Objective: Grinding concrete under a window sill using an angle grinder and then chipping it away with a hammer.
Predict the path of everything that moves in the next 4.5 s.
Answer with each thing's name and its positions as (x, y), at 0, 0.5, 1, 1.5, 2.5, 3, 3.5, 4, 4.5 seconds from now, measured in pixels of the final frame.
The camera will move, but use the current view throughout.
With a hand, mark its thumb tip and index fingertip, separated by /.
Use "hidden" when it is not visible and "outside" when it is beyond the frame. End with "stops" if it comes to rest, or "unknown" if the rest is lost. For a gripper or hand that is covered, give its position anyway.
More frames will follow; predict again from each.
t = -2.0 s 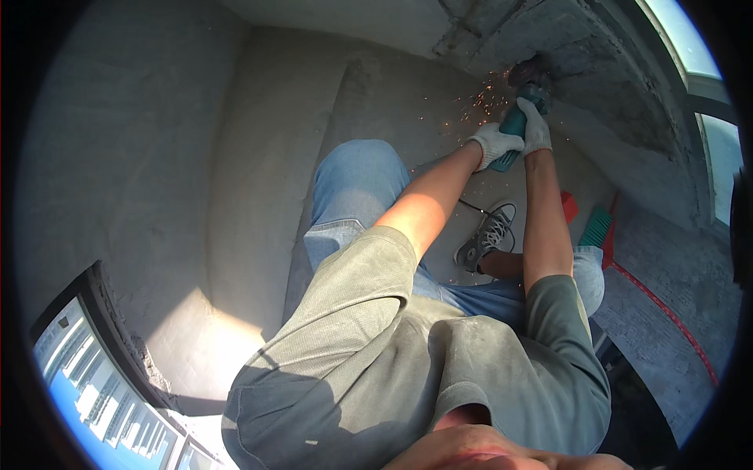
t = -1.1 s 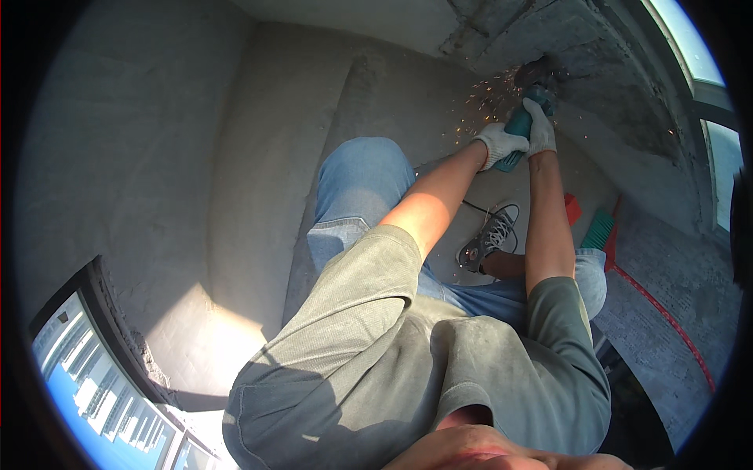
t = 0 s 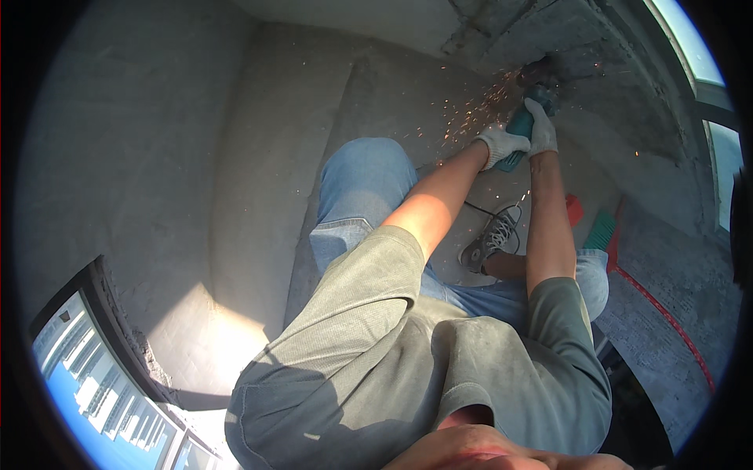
teal angle grinder: (527, 110) (526, 110) (525, 109) (519, 121) (486, 125) (480, 108) (487, 102) (490, 95) (488, 93)
left hand: (528, 148)/(524, 142) (527, 149)/(523, 144) (527, 146)/(523, 144) (522, 159)/(515, 155) (495, 153)/(487, 154) (484, 133)/(479, 138) (487, 127)/(483, 130) stops
right hand: (526, 100)/(523, 102) (526, 101)/(522, 103) (525, 100)/(521, 102) (519, 113)/(514, 116) (481, 108)/(473, 117) (477, 94)/(477, 100) (485, 86)/(486, 93) (489, 81)/(491, 89) (490, 82)/(492, 87)

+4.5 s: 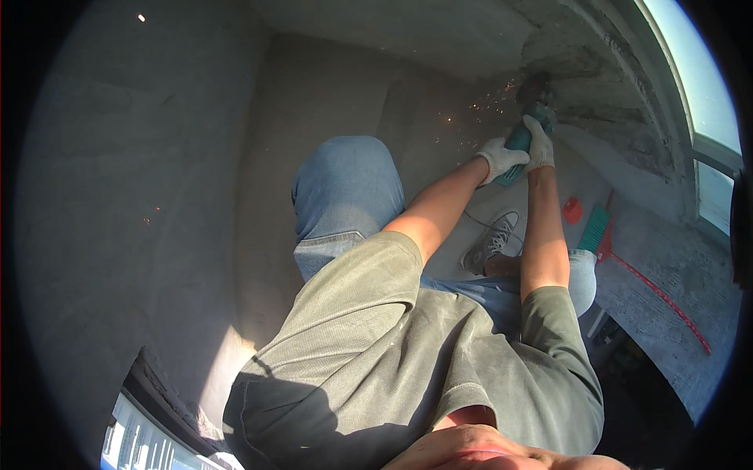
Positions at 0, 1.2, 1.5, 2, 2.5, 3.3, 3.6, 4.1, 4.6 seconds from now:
teal angle grinder: (525, 127) (528, 127) (527, 127) (525, 128) (525, 128) (525, 127) (524, 127) (527, 154) (524, 145)
left hand: (528, 160)/(522, 156) (528, 159)/(523, 154) (527, 160)/(523, 155) (527, 158)/(523, 153) (526, 159)/(522, 154) (525, 159)/(522, 154) (526, 159)/(522, 156) (529, 186)/(522, 179) (527, 165)/(520, 161)
right hand: (526, 116)/(524, 118) (527, 117)/(526, 118) (527, 117)/(525, 117) (527, 117)/(525, 116) (526, 116)/(525, 115) (526, 116)/(525, 115) (525, 117)/(524, 117) (528, 143)/(525, 141) (526, 125)/(518, 126)

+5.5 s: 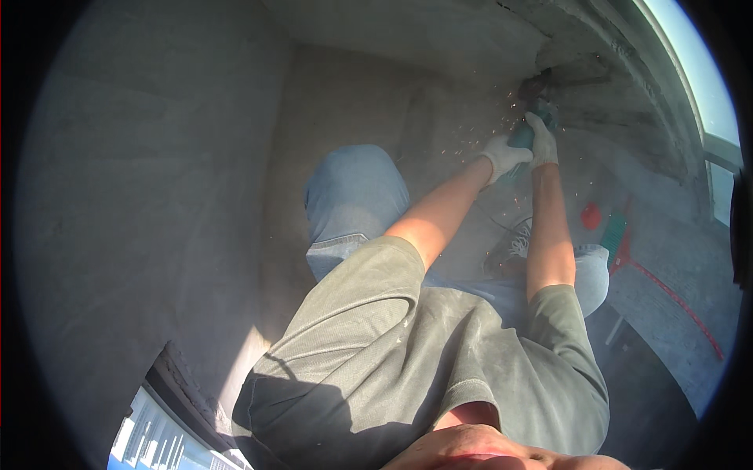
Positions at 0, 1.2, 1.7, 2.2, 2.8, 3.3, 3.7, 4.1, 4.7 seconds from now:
left hand: (531, 155)/(528, 151) (527, 156)/(523, 153) (528, 154)/(522, 149) (526, 154)/(519, 151) (527, 155)/(519, 150) (526, 156)/(521, 152) (527, 157)/(522, 152) (527, 157)/(522, 152) (522, 161)/(514, 158)

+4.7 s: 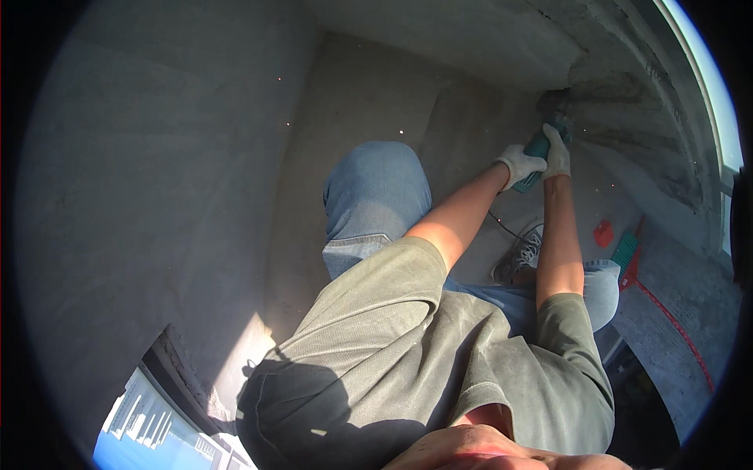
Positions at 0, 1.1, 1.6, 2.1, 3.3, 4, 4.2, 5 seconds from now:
teal angle grinder: (544, 139) (571, 178) (574, 175) (573, 175) (572, 171) stops
left hand: (544, 168)/(535, 165) (563, 220)/(557, 204) (563, 222)/(559, 202) (560, 223)/(554, 201) stops
right hand: (546, 126)/(542, 128) (576, 163)/(570, 156) (578, 166)/(577, 158) (576, 164)/(577, 156) (575, 161)/(578, 153) stops

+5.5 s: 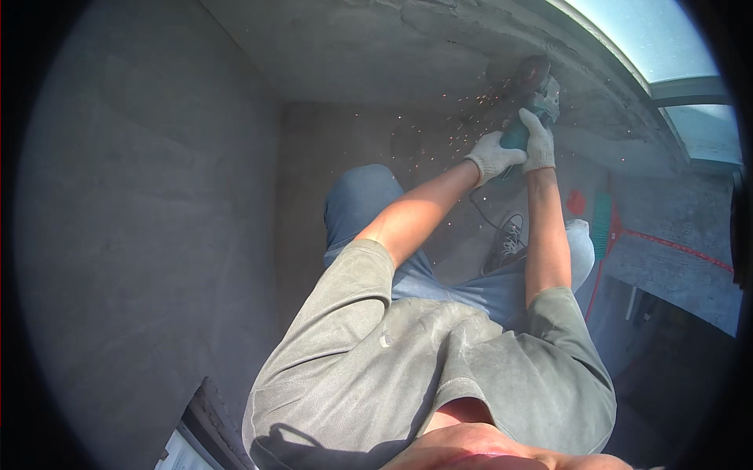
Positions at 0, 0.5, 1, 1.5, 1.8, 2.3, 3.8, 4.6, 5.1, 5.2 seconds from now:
teal angle grinder: (522, 121) (522, 121) (520, 122) (529, 144) (537, 143) (538, 137) stops
left hand: (524, 158)/(519, 149) (523, 159)/(518, 148) (523, 162)/(518, 149) (531, 180)/(523, 167) (537, 177)/(531, 165) (539, 170)/(533, 161) stops
right hand: (523, 111)/(522, 109) (523, 111)/(523, 108) (523, 112)/(524, 109) (528, 132)/(529, 128) (536, 131)/(537, 127) (534, 127)/(536, 123) stops

